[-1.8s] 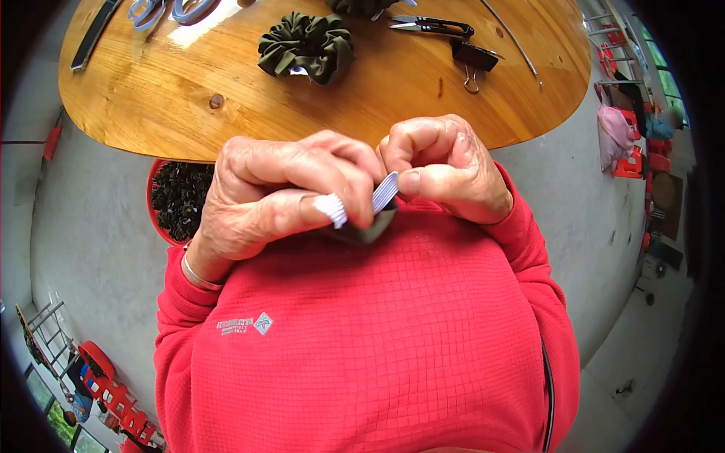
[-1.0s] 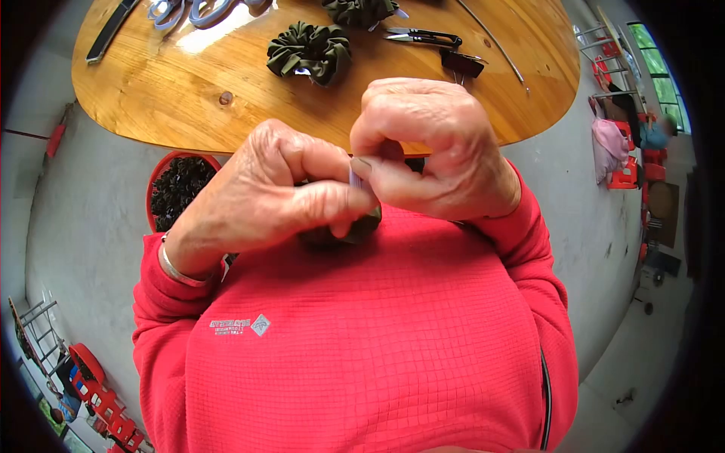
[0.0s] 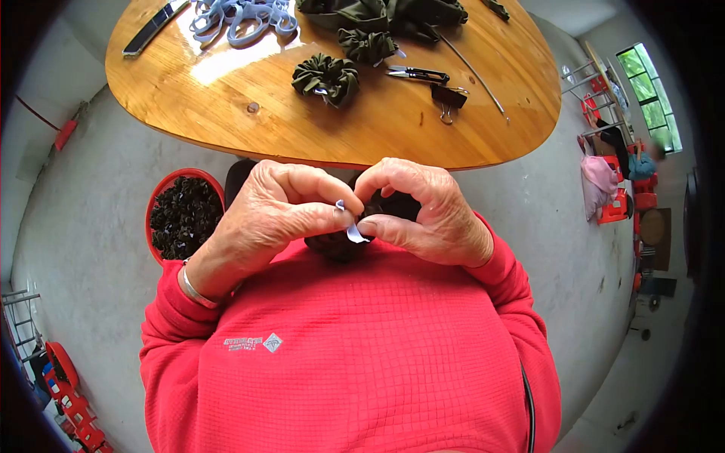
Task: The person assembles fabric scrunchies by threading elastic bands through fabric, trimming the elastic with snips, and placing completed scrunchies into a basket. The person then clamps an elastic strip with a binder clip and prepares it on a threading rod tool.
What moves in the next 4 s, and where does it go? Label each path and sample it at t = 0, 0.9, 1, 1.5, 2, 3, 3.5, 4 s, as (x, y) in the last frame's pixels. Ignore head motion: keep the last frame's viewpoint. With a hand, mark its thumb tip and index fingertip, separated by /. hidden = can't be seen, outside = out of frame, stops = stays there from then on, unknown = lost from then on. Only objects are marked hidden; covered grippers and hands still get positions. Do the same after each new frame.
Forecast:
olive green scrunchie: (338, 241) (338, 271) (337, 274) (352, 264) (342, 261) (335, 262) (338, 265) (340, 266)
left hand: (341, 215)/(356, 211) (309, 230)/(328, 227) (309, 227)/(328, 224) (322, 218)/(329, 220) (331, 224)/(327, 221) (319, 194)/(321, 195) (324, 204)/(332, 184) (341, 200)/(341, 191)
right hand: (366, 226)/(364, 199) (345, 244)/(345, 239) (346, 242)/(347, 239) (357, 230)/(338, 185) (354, 231)/(353, 221) (352, 228)/(345, 231) (351, 228)/(330, 205) (347, 228)/(349, 216)

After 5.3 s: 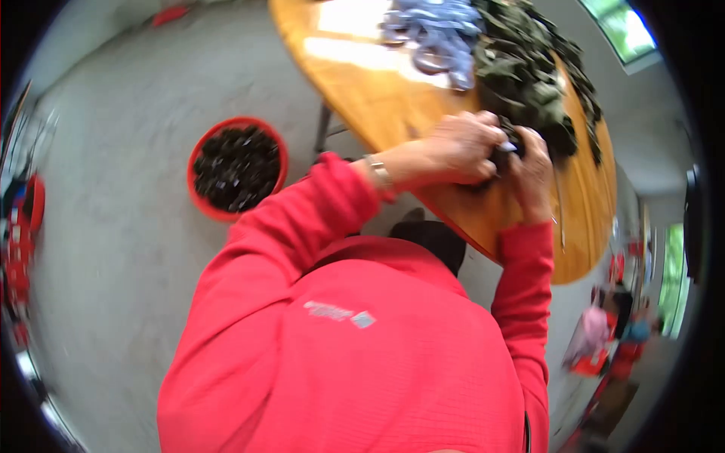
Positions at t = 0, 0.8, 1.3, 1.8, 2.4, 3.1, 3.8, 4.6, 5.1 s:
olive green scrunchie: (485, 172) (478, 148) (486, 183) (371, 196) (254, 177) hidden hidden hidden hidden
olive green scrunchie: hidden (496, 146) (499, 157) (380, 165) (252, 168) hidden hidden hidden hidden
olive green scrunchie: (513, 140) (539, 155) (530, 156) (344, 122) (248, 155) hidden hidden hidden hidden
left hand: (486, 162)/(495, 144) (481, 135)/(484, 126) (493, 147)/(498, 126) (381, 138)/(386, 122) (244, 159)/(251, 159) (244, 124)/(236, 120) (253, 128)/(249, 117) (286, 164)/(290, 166) (280, 183)/(277, 179)
right hand: (516, 152)/(520, 128) (525, 171)/(540, 154) (508, 177)/(528, 157) (405, 172)/(395, 136) (366, 85)/(366, 59) (316, 65)/(332, 39) (331, 68)/(375, 28) (315, 65)/(331, 40) (331, 70)/(315, 62)

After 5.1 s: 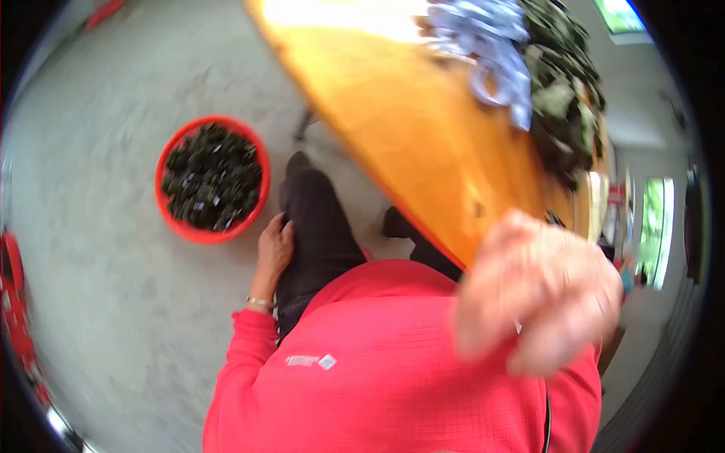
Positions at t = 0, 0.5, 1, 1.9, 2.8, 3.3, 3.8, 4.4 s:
light blue elastic strip: hidden hidden hidden hidden hidden (563, 170) (601, 161) (591, 236)
left hand: (283, 227)/(276, 217) (323, 245)/(311, 227) (363, 282)/(361, 258) (462, 335)/(462, 318) (565, 162)/(565, 153) (563, 181)/(552, 168) (588, 174)/(593, 169) (584, 251)/(579, 249)
right hand: (495, 357)/(482, 375) outside outside (570, 278)/(589, 270) (571, 276)/(588, 266) (572, 276)/(589, 266) (573, 277)/(590, 267) (581, 311)/(602, 304)

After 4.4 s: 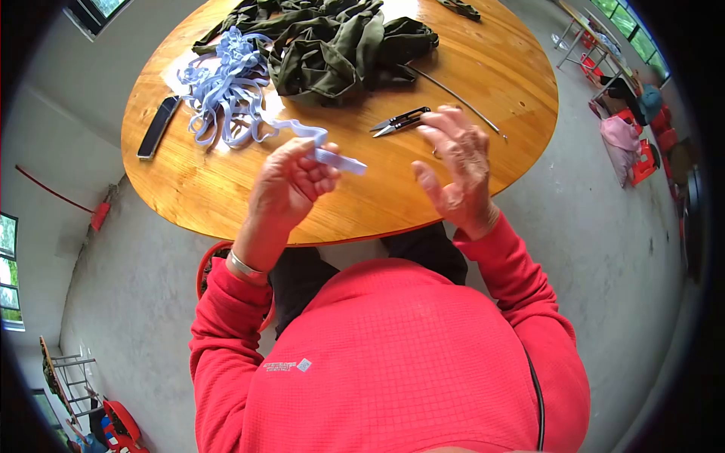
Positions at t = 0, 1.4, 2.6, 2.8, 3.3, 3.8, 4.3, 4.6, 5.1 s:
black binder clip: (434, 134) (434, 134) (411, 156) (399, 156) (392, 159) (412, 148) stops
light blue elastic strip: (292, 128) (274, 192) (279, 185) (272, 185) (268, 186) (270, 187) (268, 187) (276, 172) (146, 112)
left hand: (301, 140)/(314, 140) (395, 202)/(394, 208) (390, 148)/(396, 151) (387, 142)/(393, 147) (383, 140)/(386, 149) (376, 140)/(378, 154) (370, 130)/(367, 148) (244, 55)/(259, 56) outside
right hand: (419, 163)/(424, 127) (403, 197)/(403, 207) (430, 129)/(420, 146) (430, 131)/(408, 130) (407, 162)/(408, 147) (428, 145)/(427, 143) (431, 145)/(430, 146) (431, 149)/(432, 148) (432, 152)/(432, 149)

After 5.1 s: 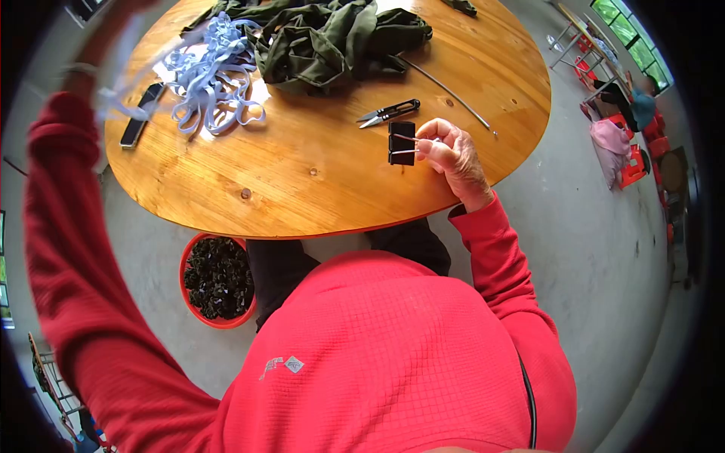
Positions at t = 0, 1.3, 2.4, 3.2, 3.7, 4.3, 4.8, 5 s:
black binder clip: (401, 144) hidden (392, 164) (386, 162) (456, 129) (437, 141) (429, 139) (420, 128)
light blue elastic strip: (127, 100) hidden (272, 220) (314, 125) (287, 214) (325, 239) (324, 230) (335, 225)

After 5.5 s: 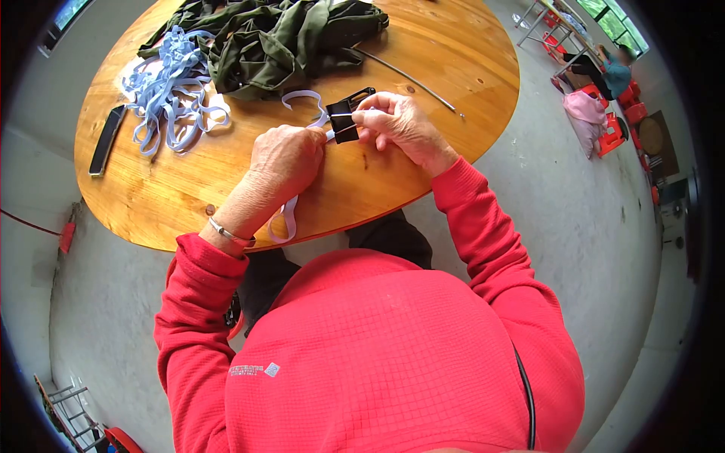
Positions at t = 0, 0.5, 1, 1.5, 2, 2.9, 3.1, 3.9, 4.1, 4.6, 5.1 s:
black binder clip: (343, 121) (356, 108) (364, 112) (381, 113) (381, 118) (367, 123) (359, 126) (370, 120) (396, 109) (429, 105) (425, 107)
light blue elastic strip: (283, 232) (277, 239) (302, 237) (274, 208) (272, 206) (278, 209) (277, 212) (279, 217) (281, 202) (323, 176) (289, 145)
left hand: (318, 146)/(318, 142) (341, 141)/(346, 127) (333, 123)/(335, 135) (325, 123)/(326, 134) (325, 123)/(322, 131) (330, 126)/(325, 135) (333, 127)/(326, 135) (335, 130)/(339, 136) (336, 139)/(345, 142) (324, 177)/(352, 166) (270, 137)/(315, 147)
right hand: (357, 115)/(356, 116) (379, 100)/(364, 105) (386, 102)/(370, 107) (406, 100)/(393, 110) (401, 104)/(390, 113) (387, 108)/(378, 116) (378, 110)/(371, 119) (392, 98)/(375, 99) (421, 86)/(397, 88) (450, 86)/(435, 91) (434, 92)/(440, 93)

